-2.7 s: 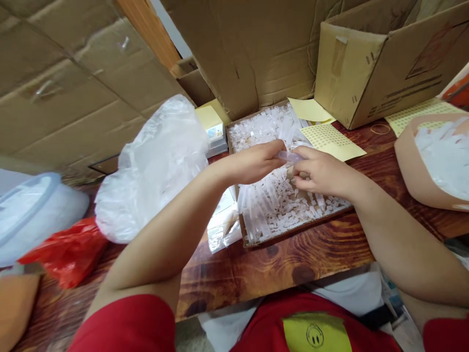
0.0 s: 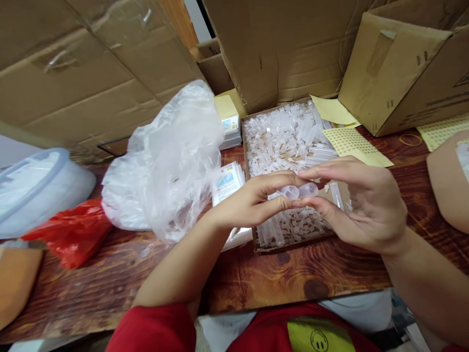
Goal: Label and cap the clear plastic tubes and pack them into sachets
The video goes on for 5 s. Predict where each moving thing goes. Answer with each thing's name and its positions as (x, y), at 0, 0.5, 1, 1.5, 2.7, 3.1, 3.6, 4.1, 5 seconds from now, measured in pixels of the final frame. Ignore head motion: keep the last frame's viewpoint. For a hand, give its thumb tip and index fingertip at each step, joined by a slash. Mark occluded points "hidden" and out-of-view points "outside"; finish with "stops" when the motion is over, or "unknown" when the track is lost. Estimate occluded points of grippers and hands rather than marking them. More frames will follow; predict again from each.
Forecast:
yellow sticker sheet: (357, 149) (357, 149) (350, 148) (348, 149) (324, 128) (292, 155) (271, 141) (274, 146) (275, 149)
clear plastic tube: (309, 191) (267, 199) hidden hidden hidden hidden hidden hidden hidden
clear plastic tube: (289, 193) (233, 142) (254, 166) (266, 171) (270, 175) hidden hidden hidden hidden
left hand: (302, 206)/(310, 204) (255, 147)/(260, 134) (287, 170)/(277, 174) (295, 169)/(293, 177) (308, 178)/(289, 154) (317, 189)/(311, 160) (301, 172)/(301, 149) (306, 171)/(300, 156) (310, 177)/(297, 159)
right hand: (309, 199)/(305, 194) (284, 219)/(272, 219) (354, 144)/(368, 132) (342, 162)/(363, 133) (360, 134)/(362, 125) (329, 160)/(334, 154) (309, 178)/(293, 168) (312, 176)/(302, 174) (314, 173)/(310, 175)

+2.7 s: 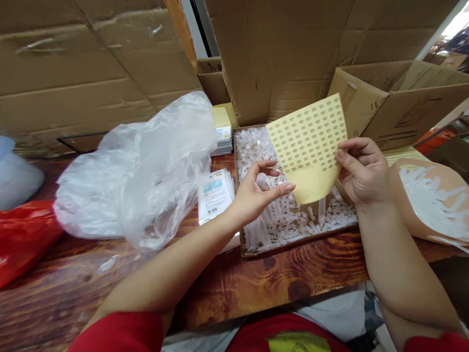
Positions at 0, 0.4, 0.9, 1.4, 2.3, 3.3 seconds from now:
yellow sticker sheet: (309, 147) (281, 164) (263, 152) (267, 156) (267, 159) (306, 167)
clear plastic tube: (262, 182) hidden hidden hidden hidden (281, 192)
left hand: (295, 185)/(279, 166) (303, 193)/(298, 171) (290, 179)/(291, 162) (295, 179)/(288, 167) (298, 183)/(287, 169) (287, 197)/(280, 199)
right hand: (334, 153)/(336, 147) (312, 171)/(316, 167) (297, 185)/(285, 175) (299, 184)/(292, 181) (301, 182)/(297, 182) (290, 204)/(276, 199)

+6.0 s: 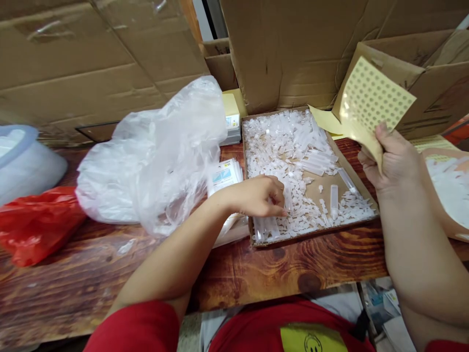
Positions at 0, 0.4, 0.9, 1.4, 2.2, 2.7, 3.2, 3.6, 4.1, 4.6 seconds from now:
yellow sticker sheet: (372, 106) (315, 156) (294, 148) (281, 147) (283, 149) (313, 143) (340, 152) (355, 157) (358, 164) (358, 164)
clear plastic tube: hidden hidden hidden hidden hidden hidden hidden hidden (323, 152) (294, 152)
left hand: (288, 216)/(279, 219) (306, 186)/(306, 169) (306, 170)/(298, 140) (308, 168)/(301, 151) (319, 169)/(305, 148) (320, 167)/(309, 151) (307, 172)/(315, 164) (310, 171)/(315, 162) (313, 153)/(314, 152) (317, 151)/(302, 145)
right hand: (373, 123)/(372, 131) (331, 152)/(333, 151) (314, 173)/(316, 168) (312, 174)/(306, 175) (316, 172)/(313, 172) (346, 146)/(347, 145) unknown

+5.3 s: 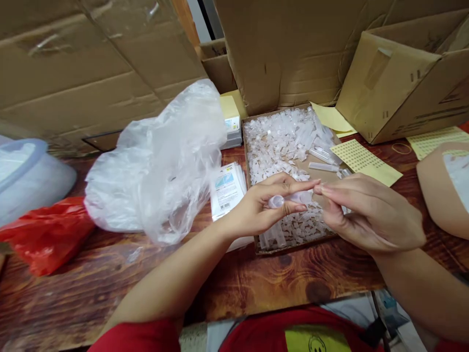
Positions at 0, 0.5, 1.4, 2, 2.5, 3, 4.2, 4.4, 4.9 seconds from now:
yellow sticker sheet: (365, 162) (365, 162) (365, 162) (365, 162) (358, 163) (359, 161) (284, 147) (284, 146) (290, 147)
clear plastic tube: (302, 197) (299, 198) (295, 200) (273, 204) hidden hidden hidden hidden hidden
clear plastic tube: (276, 201) (277, 201) (274, 202) (230, 164) (253, 173) (262, 185) (257, 184) (260, 185) (263, 186)
left hand: (306, 211)/(323, 191) (304, 210)/(321, 194) (302, 214)/(307, 216) (270, 166)/(266, 158) (285, 182)/(283, 176) (295, 193)/(290, 189) (310, 186)/(303, 162) (311, 187)/(305, 164) (310, 190)/(304, 176)
right hand: (322, 201)/(313, 198) (313, 213)/(298, 215) (303, 209)/(302, 220) (289, 229)/(278, 234) (351, 154)/(360, 146) (349, 169)/(370, 142) (314, 186)/(305, 183) (313, 184)/(305, 184) (313, 188)/(308, 188)

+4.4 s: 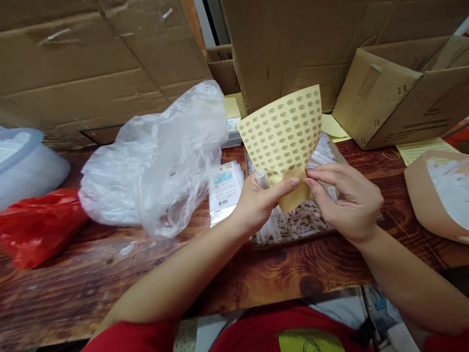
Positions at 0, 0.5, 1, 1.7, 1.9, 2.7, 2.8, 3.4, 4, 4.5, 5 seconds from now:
yellow sticker sheet: (284, 143) (290, 144) (291, 148) (302, 150) (320, 159) (322, 162) (322, 163) (322, 164) (254, 140) (289, 158) (278, 149)
clear plastic tube: (261, 179) (264, 180) (265, 181) (272, 182) (287, 196) (290, 199) (289, 199) (298, 197) (277, 213) hidden hidden
left hand: (308, 181)/(303, 162) (307, 184)/(302, 173) (308, 185)/(303, 168) (310, 190)/(302, 177) (313, 205)/(308, 202) (313, 210)/(303, 207) (309, 209)/(302, 206) (302, 201)/(298, 197) (266, 162)/(265, 148) (295, 185)/(297, 164) (302, 178)/(292, 151)
right hand: (310, 180)/(302, 178) (310, 184)/(305, 182) (314, 184)/(304, 187) (327, 172)/(324, 173) (312, 198)/(303, 200) (299, 207)/(291, 207) (298, 206)/(291, 204) (306, 210)/(307, 208) (288, 236)/(284, 236) (314, 175)/(316, 183) (308, 182)/(300, 176)

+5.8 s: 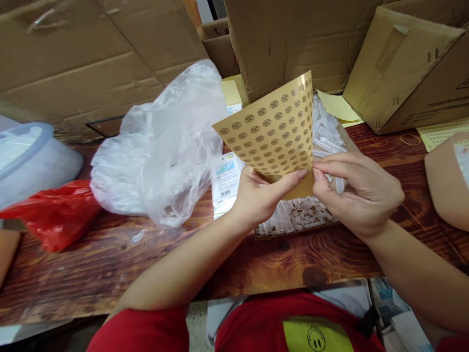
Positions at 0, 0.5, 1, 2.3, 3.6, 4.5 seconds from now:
yellow sticker sheet: (277, 135) (284, 133) (375, 134) (369, 150) stops
clear plastic tube: hidden hidden hidden (326, 141) (312, 180) (305, 181)
left hand: (314, 173)/(303, 160) (313, 171)/(303, 145) (310, 148)/(310, 144) (308, 148)/(313, 149) (299, 189)/(309, 190) (295, 189)/(301, 189)
right hand: (317, 171)/(308, 176) (323, 162)/(325, 164) (390, 129)/(397, 132) (325, 166)/(324, 169) (322, 196)/(316, 185) (322, 192)/(305, 184)

